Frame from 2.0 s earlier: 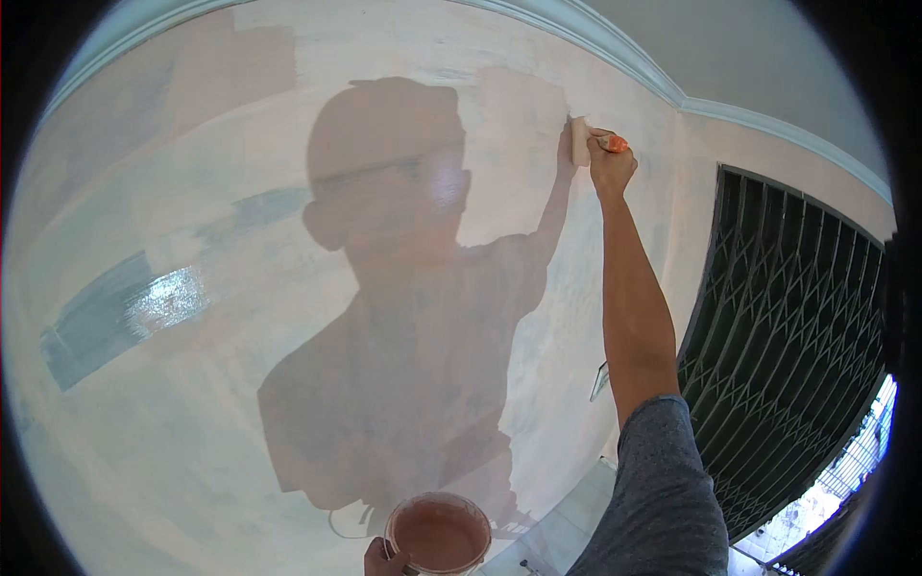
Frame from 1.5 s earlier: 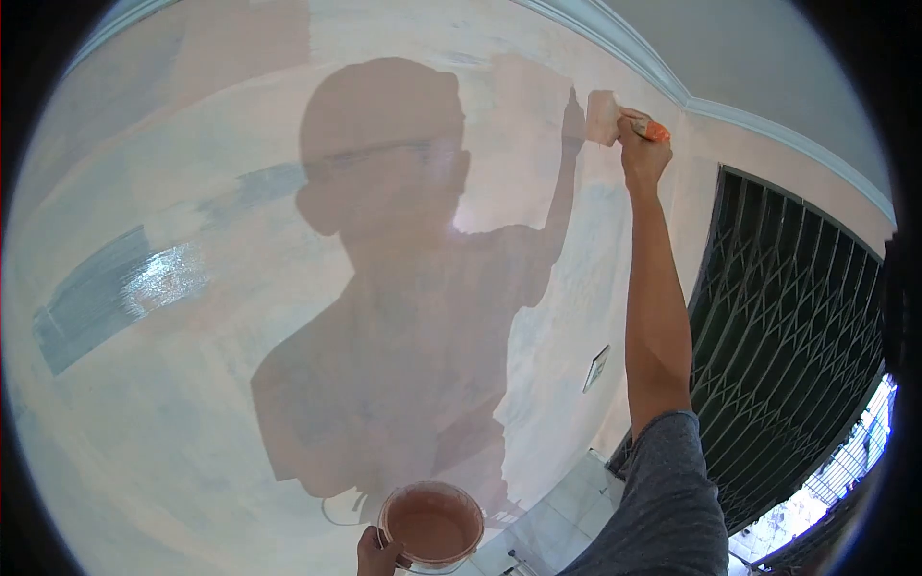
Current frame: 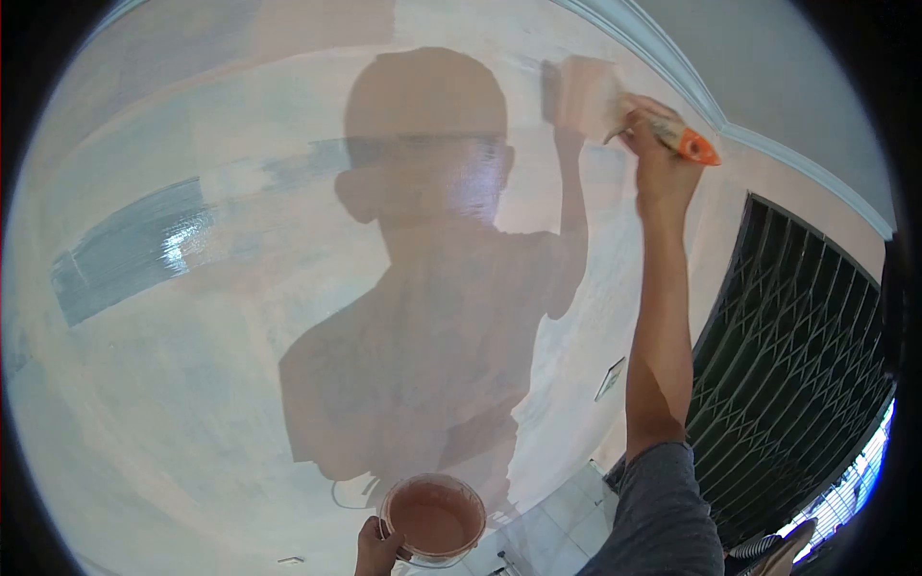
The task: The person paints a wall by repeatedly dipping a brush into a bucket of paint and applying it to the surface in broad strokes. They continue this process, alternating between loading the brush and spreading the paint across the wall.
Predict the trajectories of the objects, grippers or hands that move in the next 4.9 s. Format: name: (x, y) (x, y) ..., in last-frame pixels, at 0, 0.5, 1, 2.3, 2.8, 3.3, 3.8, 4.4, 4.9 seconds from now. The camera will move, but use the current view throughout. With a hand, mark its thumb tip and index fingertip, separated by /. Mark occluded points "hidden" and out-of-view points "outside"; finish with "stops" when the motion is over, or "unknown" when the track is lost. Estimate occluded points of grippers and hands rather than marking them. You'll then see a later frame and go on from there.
wide paintbrush with orange handle: (628, 112) (661, 180) (639, 166) (660, 184) (566, 231) (554, 270) (256, 400) (367, 424) (423, 483)
small white paint bucket: (434, 518) (431, 520) (429, 521) (423, 521) (420, 521) (415, 521) (407, 536) (398, 531) (386, 536)
left hand: (401, 536)/(393, 531) (399, 534)/(391, 530) (396, 537)/(388, 532) (393, 538)/(385, 534) (389, 537)/(381, 535) (387, 539)/(377, 536) (381, 543)/(371, 540) (370, 548)/(363, 547) (363, 556)/(353, 558)
right hand: (632, 117)/(633, 106) (662, 176)/(664, 169) (645, 169)/(645, 162) (662, 187)/(664, 179) (557, 236)/(562, 227) (542, 276)/(548, 263) (273, 421)/(257, 393) (371, 434)/(369, 425) (431, 483)/(430, 472)

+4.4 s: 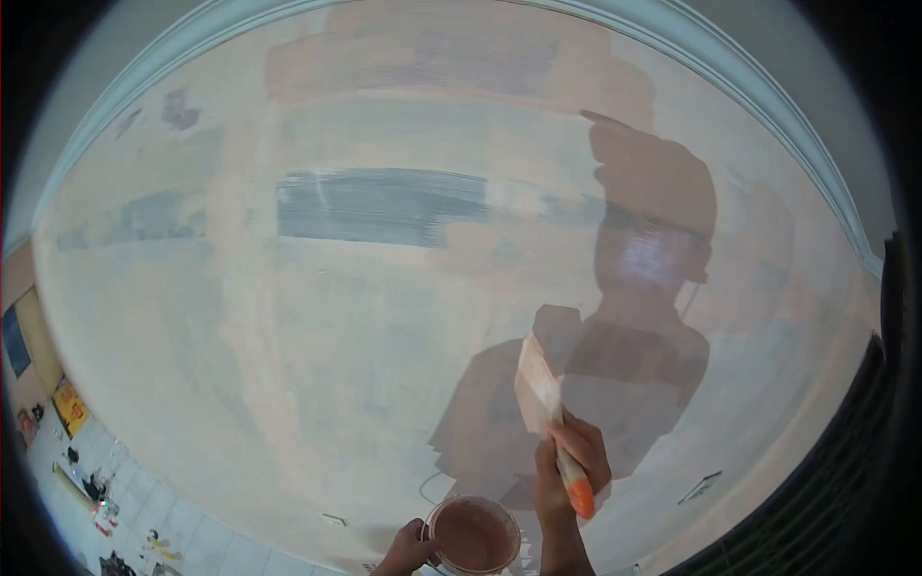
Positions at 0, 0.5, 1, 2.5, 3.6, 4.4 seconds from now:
wide paintbrush with orange handle: (553, 422) (539, 500) (464, 521) (517, 516) (417, 191) (471, 202)
small white paint bucket: (474, 537) (464, 536) (454, 528) (460, 526) (448, 527) (451, 527)
left hand: (439, 541)/(432, 537) (430, 544)/(418, 542) (426, 546)/(416, 539) (425, 543)/(416, 538) (418, 543)/(407, 540) (417, 543)/(408, 538)
right hand: (550, 432)/(558, 422) (546, 502)/(550, 492) (462, 526)/(461, 518) (539, 514)/(536, 507) (428, 190)/(432, 181) (475, 200)/(479, 190)

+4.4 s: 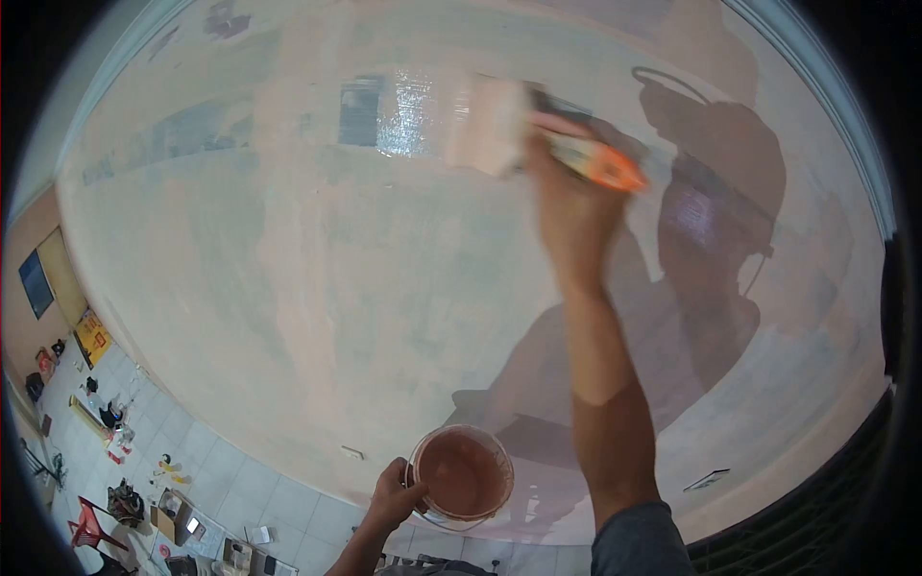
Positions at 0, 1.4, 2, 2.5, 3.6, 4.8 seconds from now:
wide paintbrush with orange handle: (536, 138) (655, 222) (509, 181) (766, 320) (731, 319) (539, 463)
right hand: (540, 137)/(545, 128) (641, 230)/(649, 211) (494, 174)/(507, 161) (759, 309)/(768, 300) (718, 308)/(728, 295) (544, 459)/(545, 451)

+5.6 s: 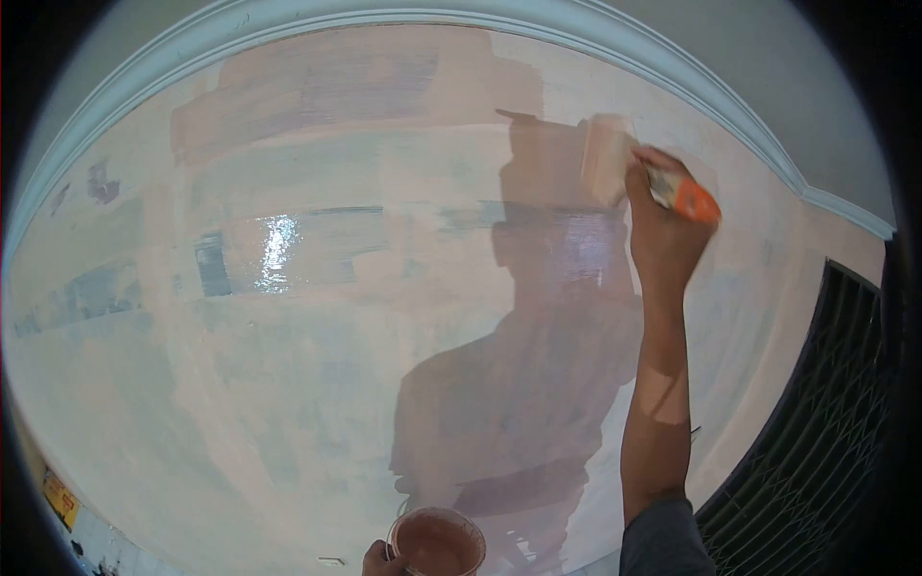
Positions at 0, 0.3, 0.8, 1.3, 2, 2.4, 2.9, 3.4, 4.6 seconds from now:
wide paintbrush with orange handle: (641, 171) (573, 104) (232, 164) (532, 140) (680, 148) (513, 103) (659, 131) (649, 95) (511, 149)
small white paint bucket: (436, 546) (434, 545) (422, 545) (415, 542) (417, 541) (421, 542) (410, 541) (418, 543) (407, 545)
left hand: (407, 558)/(397, 556) (403, 558)/(394, 556) (392, 557)/(382, 559) (388, 554)/(374, 556) (387, 548)/(376, 551) (389, 548)/(377, 551) (381, 552)/(369, 554) (387, 553)/(374, 554) (378, 557)/(370, 554)
right hand: (637, 167)/(639, 161) (563, 101)/(567, 93) (248, 171)/(242, 154) (526, 145)/(531, 137) (673, 141)/(676, 136) (511, 113)/(515, 111) (649, 123)/(655, 123) (632, 88)/(634, 85) (497, 143)/(509, 141)

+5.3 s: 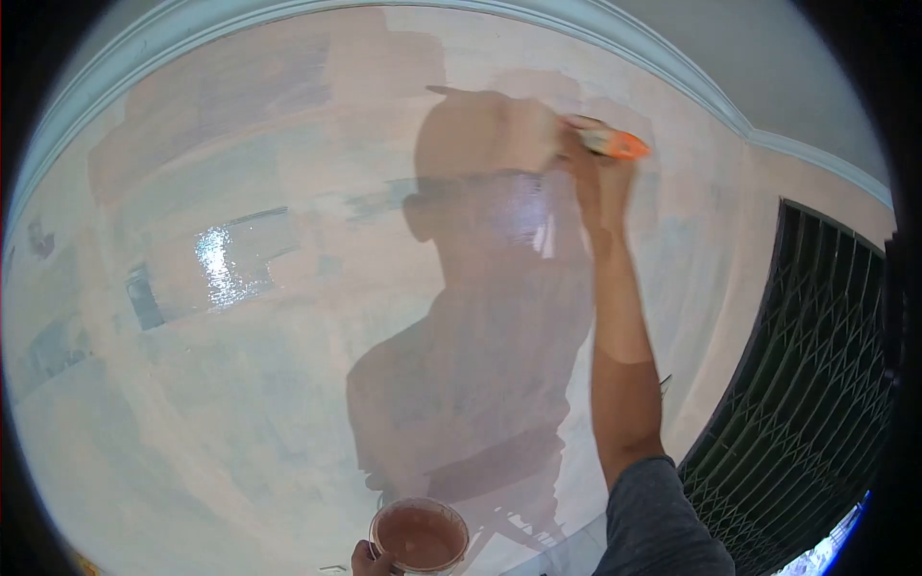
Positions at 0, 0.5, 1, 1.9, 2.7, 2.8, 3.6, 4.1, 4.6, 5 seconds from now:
wide paintbrush with orange handle: (573, 137) (596, 136) (546, 126) (547, 306) (485, 502) (469, 507) (432, 513) (380, 543) (394, 562) (392, 559)
small white paint bucket: (419, 537) (425, 535) (422, 539) (414, 547) (393, 573) (386, 575) (388, 552) (390, 552) stops
left hand: (392, 552)/(383, 552) (397, 551)/(389, 549) (392, 553)/(384, 552) (387, 558)/(378, 561) (385, 559)/(372, 568) (377, 563)/(364, 572) (366, 572)/outside (371, 574)/(363, 575) (377, 571)/(369, 570) (375, 571)/(367, 569)
right hand: (563, 128)/(563, 123) (582, 131)/(588, 132) (522, 116)/(524, 104) (556, 305)/(566, 294) (507, 493)/(500, 493) (491, 498)/(484, 497) (437, 498)/(432, 497) (388, 546)/(378, 543) (396, 559)/(391, 560) (399, 556)/(391, 560)

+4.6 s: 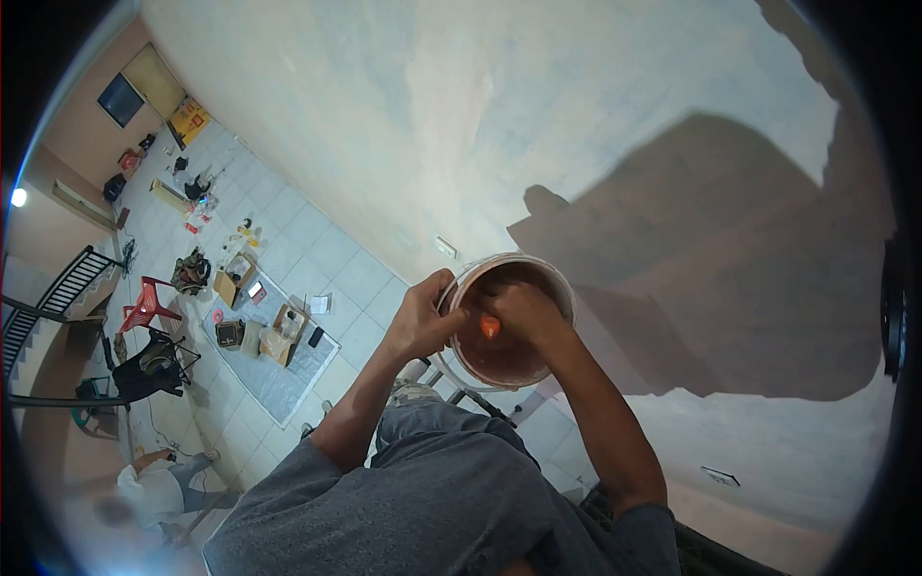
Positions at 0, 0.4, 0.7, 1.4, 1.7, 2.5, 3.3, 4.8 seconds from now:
wide paintbrush with orange handle: (484, 314) (488, 313) (535, 304) (588, 313) (562, 319) (500, 295) (506, 292) (607, 289)
small white paint bucket: (509, 321) (509, 321) (510, 311) (506, 303) (509, 307) (510, 313) (516, 316) (493, 307)
left hand: (462, 312)/(456, 301) (461, 312)/(457, 301) (457, 305)/(450, 297) (456, 299)/(445, 297) (456, 304)/(446, 301) (457, 308)/(450, 298) (463, 311)/(455, 299) (452, 299)/(436, 307)
right hand: (490, 314)/(483, 308) (497, 319)/(485, 313) (531, 322)/(525, 306) (614, 326)/(614, 311) (560, 324)/(567, 306) (500, 318)/(487, 308) (508, 313)/(499, 298) (636, 314)/(641, 298)

